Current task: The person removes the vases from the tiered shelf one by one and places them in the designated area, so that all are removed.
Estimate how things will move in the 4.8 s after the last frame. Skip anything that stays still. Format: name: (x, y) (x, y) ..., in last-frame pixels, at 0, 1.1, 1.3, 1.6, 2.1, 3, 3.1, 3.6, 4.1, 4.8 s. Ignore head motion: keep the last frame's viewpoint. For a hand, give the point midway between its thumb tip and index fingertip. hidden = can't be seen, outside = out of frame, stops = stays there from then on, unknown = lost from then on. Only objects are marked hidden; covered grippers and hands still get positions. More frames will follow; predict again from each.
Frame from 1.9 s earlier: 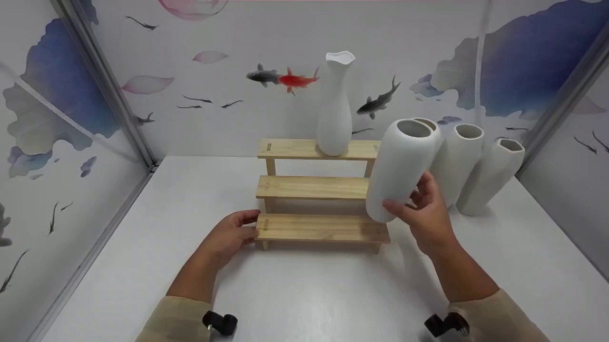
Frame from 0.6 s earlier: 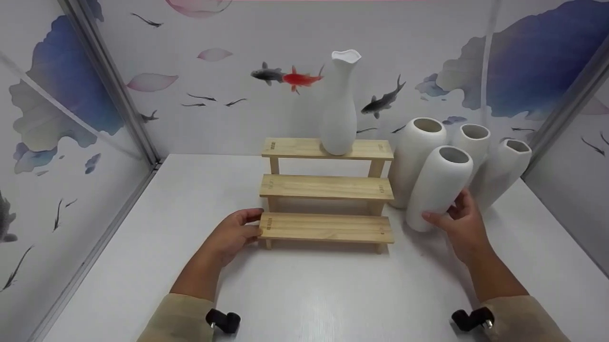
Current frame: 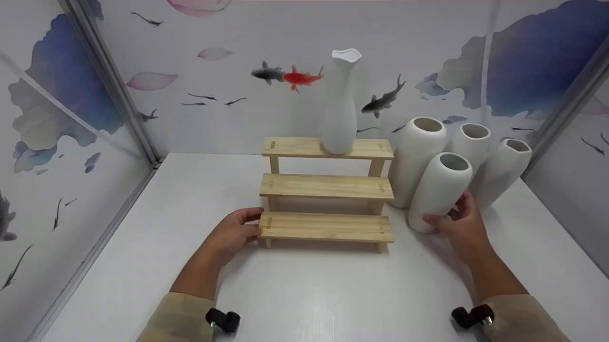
right hand: (439, 200) (441, 200) (448, 197) (458, 189) (473, 182) (422, 187) (415, 187) (387, 164) (369, 133) (351, 119)

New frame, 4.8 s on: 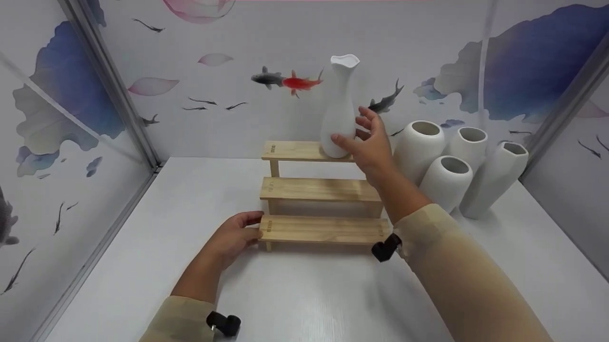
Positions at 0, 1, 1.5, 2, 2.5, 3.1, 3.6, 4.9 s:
white vase with narrow neck and flared rim: (339, 109) (354, 122) (371, 152) (388, 169) (414, 181) (457, 191) (480, 196) (482, 204)
right hand: (350, 123) (357, 139) (373, 169) (388, 185) (415, 197) (456, 207) (476, 211) (478, 215)

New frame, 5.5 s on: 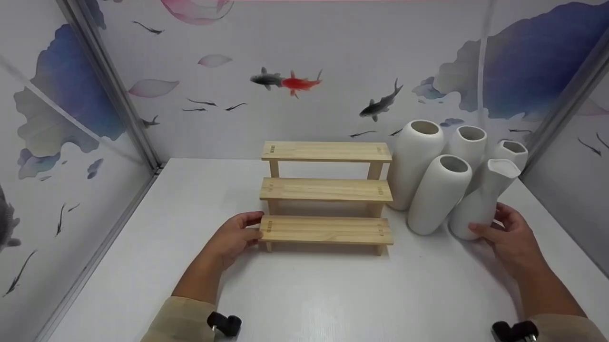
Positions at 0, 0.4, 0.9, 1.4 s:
right hand: (477, 214) (489, 211) (493, 205) (470, 202)

